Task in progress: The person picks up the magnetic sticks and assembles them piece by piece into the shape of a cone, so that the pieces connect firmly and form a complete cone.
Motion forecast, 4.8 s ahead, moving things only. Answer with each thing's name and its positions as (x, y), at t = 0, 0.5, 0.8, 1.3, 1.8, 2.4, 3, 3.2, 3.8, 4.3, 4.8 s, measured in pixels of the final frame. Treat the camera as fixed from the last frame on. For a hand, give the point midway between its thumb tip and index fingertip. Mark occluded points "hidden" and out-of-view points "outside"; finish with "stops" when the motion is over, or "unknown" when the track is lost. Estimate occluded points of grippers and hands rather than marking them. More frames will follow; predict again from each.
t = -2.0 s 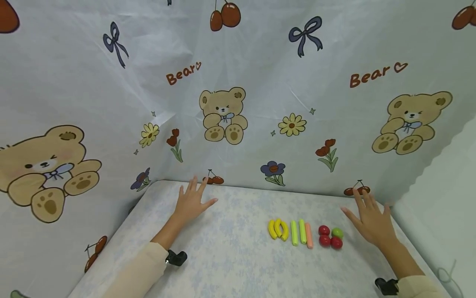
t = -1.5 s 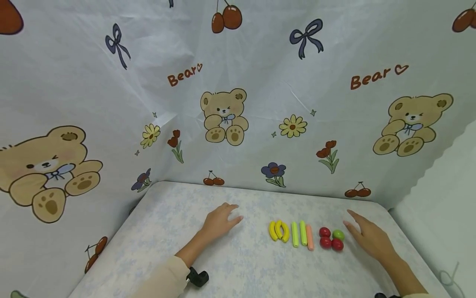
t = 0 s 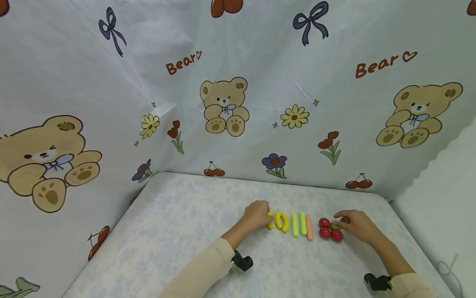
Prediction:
yellow curved magnetic stick: (271, 221) (268, 219) (266, 218) (264, 224) (255, 239) (252, 248) (252, 249) (257, 261) stops
green magnetic ball: (336, 226) (335, 225) (336, 223) (330, 222) (302, 233) (275, 239) (267, 240) (264, 244) stops
left hand: (273, 218) (271, 220) (270, 221) (269, 226) (263, 236) (261, 246) stops
right hand: (338, 223) (337, 225) (338, 224) (332, 223) (304, 235) (278, 240) (269, 240) (269, 243) (267, 245) (289, 223) (289, 219)

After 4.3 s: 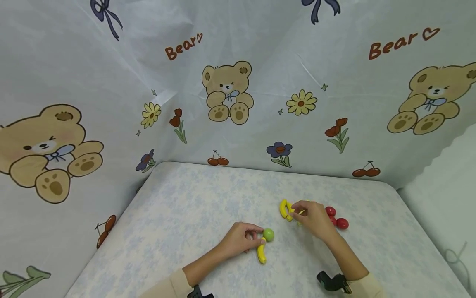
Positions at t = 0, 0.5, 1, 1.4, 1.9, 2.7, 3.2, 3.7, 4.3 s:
yellow curved magnetic stick: (260, 251) (260, 251) (260, 252) (260, 251) (260, 251) (261, 251) (261, 250) (260, 250) (266, 259)
yellow curved magnetic stick: (290, 210) (290, 210) (292, 214) (296, 212) (294, 223) (288, 238) (286, 242) (284, 240) (282, 240)
right hand: (295, 214) (295, 209) (293, 211) (297, 209) (293, 219) (287, 238) (284, 242) (287, 245) (289, 245)

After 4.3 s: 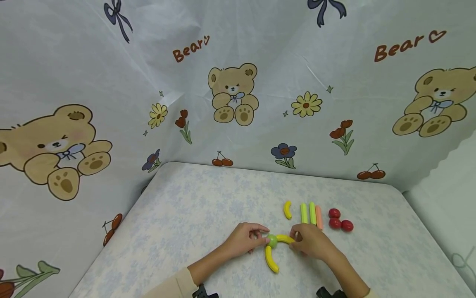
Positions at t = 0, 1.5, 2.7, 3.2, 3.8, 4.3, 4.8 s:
yellow curved magnetic stick: (286, 240) (278, 234) stops
red magnetic ball: (347, 225) (347, 225) (347, 225) (347, 225) (348, 220) (341, 217) (317, 225)
right hand: (294, 246) (311, 222) (354, 223) (349, 224) (349, 221) (341, 218) (319, 226)

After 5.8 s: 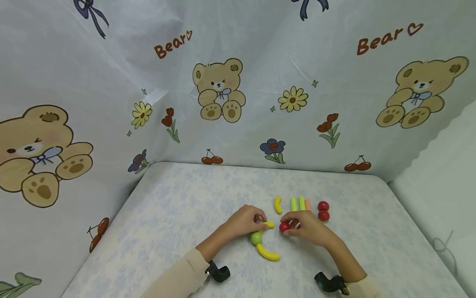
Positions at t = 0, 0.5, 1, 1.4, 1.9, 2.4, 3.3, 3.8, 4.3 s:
yellow curved magnetic stick: (265, 225) (263, 224) (264, 227) (261, 230) (253, 232) (251, 235) stops
green magnetic ball: (256, 238) (256, 238) (255, 240) (255, 245) (252, 248) stops
red magnetic ball: (285, 228) (280, 227) (278, 225) (274, 225) (265, 224) stops
left hand: (271, 227) (269, 226) (270, 227) (270, 228) (261, 229) stops
right hand: (286, 229) (282, 230) (281, 227) (279, 225) (283, 221) (286, 208) (276, 204) (274, 205) (277, 214)

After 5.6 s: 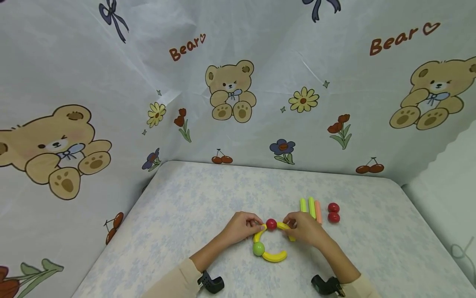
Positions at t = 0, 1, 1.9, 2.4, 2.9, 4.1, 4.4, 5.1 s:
yellow curved magnetic stick: (274, 257) (281, 256) (284, 255) (284, 254) (284, 252) (286, 248) stops
yellow curved magnetic stick: (259, 233) (258, 239) (257, 242) stops
yellow curved magnetic stick: (286, 229) (284, 226) (280, 225) (280, 224) (278, 223) stops
green magnetic ball: (258, 248) (264, 253) (266, 256) (267, 257) (268, 256) (272, 254) stops
red magnetic ball: (271, 224) (268, 224) (264, 225) stops
right hand: (287, 232) (287, 229) (292, 217) (317, 203) (337, 206) (337, 219) stops

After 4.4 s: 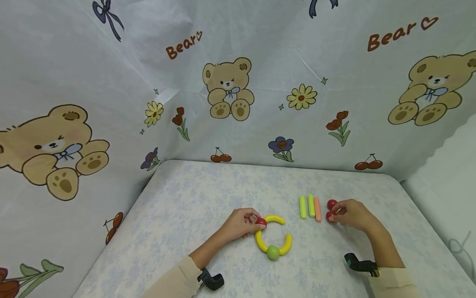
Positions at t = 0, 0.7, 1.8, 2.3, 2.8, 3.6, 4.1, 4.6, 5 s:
yellow curved magnetic stick: (287, 246) (287, 244) (288, 244) (289, 243) (290, 241) (290, 241) (289, 241) (289, 238) (289, 233)
yellow curved magnetic stick: (260, 241) (260, 241) (260, 240) (261, 242) (262, 244) (263, 245) (263, 248) (269, 253) (272, 254)
yellow curved magnetic stick: (275, 219) (275, 219) (276, 218) (274, 215) (273, 216) (270, 215) (267, 217) (264, 221) (263, 223)
green magnetic ball: (273, 252) (274, 253) (275, 252) (277, 251) (280, 253) (281, 253) (281, 254) (287, 252) (289, 249)
red magnetic ball: (261, 223) (261, 223) (262, 225) (261, 226) (261, 227) (260, 228) (258, 231) (258, 237) (259, 240)
red magnetic ball: (331, 217) (329, 212) (304, 219) (295, 220) (287, 219) (283, 219) (282, 218) (278, 220) (276, 221)
left hand: (267, 225) (266, 223) (280, 219) (278, 218) (276, 217) (276, 218) (273, 220) (271, 223) (269, 226)
right hand: (335, 217) (333, 215) (306, 221) (297, 222) (289, 221) (295, 236) (293, 240) (292, 237) (291, 233)

